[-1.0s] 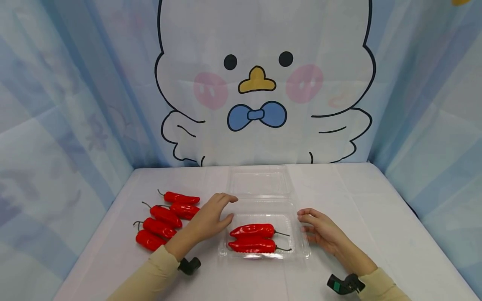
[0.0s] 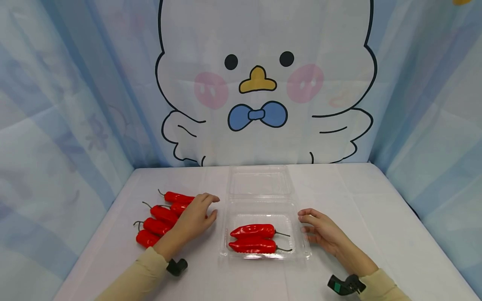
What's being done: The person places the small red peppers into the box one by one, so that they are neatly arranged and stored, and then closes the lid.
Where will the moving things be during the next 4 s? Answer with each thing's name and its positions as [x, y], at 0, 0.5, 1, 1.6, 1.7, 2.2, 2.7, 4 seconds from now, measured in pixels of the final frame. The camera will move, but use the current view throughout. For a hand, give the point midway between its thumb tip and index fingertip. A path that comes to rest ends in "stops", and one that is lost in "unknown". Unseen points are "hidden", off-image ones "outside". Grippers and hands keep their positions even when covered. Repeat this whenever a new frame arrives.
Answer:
left hand: [221, 208] [213, 205] [208, 203] [201, 202] [200, 201] [197, 201] [192, 200] [192, 196]

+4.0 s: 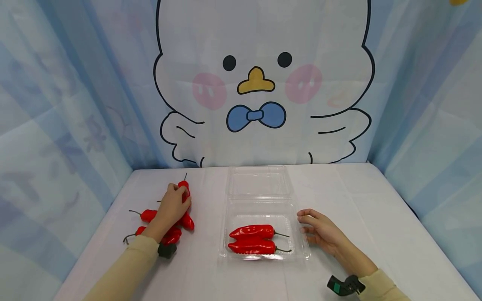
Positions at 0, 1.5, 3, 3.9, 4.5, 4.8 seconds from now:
small red pepper: [185, 193] [197, 193] [199, 192] [205, 190] [216, 192] [219, 193]
left hand: [191, 197] [199, 191] [200, 190] [207, 189] [214, 190] [217, 191]

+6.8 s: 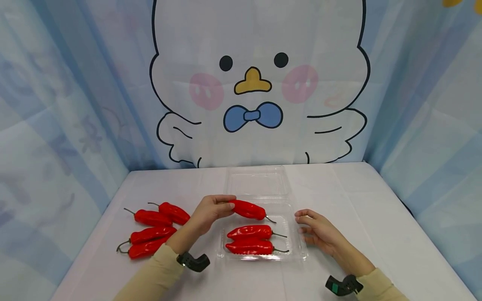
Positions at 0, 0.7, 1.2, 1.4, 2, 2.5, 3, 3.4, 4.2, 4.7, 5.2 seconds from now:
left hand: [236, 201] [234, 205] [233, 205] [233, 205] [234, 206] [233, 204] [226, 205] [220, 207] [208, 209] [200, 207] [193, 206]

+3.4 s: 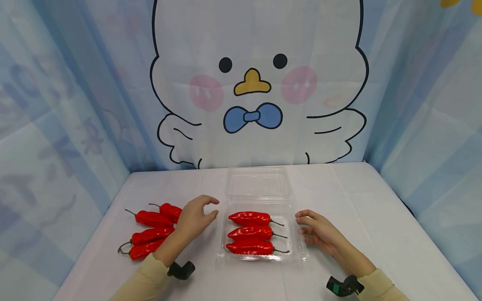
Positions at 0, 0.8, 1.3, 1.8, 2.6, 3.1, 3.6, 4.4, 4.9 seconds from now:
small red pepper: [173, 212] [173, 212] [173, 212] [173, 212] [179, 211] [181, 209] [181, 208] [187, 207] [191, 205]
left hand: [220, 207] [209, 209] [200, 207] [194, 206] [189, 207] [185, 203] [185, 204] [192, 203] [196, 203]

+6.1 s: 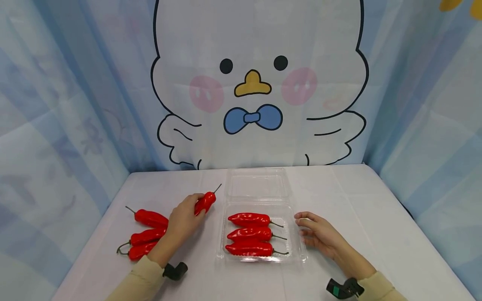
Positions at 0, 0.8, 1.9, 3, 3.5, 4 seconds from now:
small red pepper: [202, 206] [210, 204] [224, 209] [235, 214] [241, 220] [247, 231]
left hand: [207, 204] [214, 203] [228, 210] [238, 215] [244, 220] [251, 230]

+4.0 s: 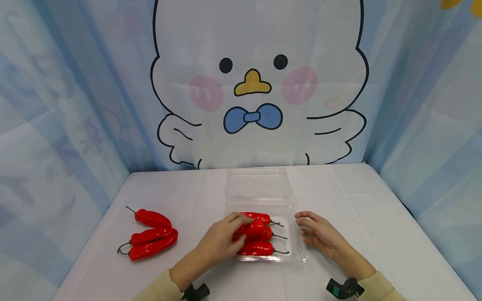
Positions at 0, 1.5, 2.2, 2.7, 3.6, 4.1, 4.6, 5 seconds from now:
small red pepper: [247, 231] [247, 210] stops
left hand: [251, 229] [251, 208] [246, 210] [238, 213] [220, 212] [209, 212] [200, 211] [196, 213]

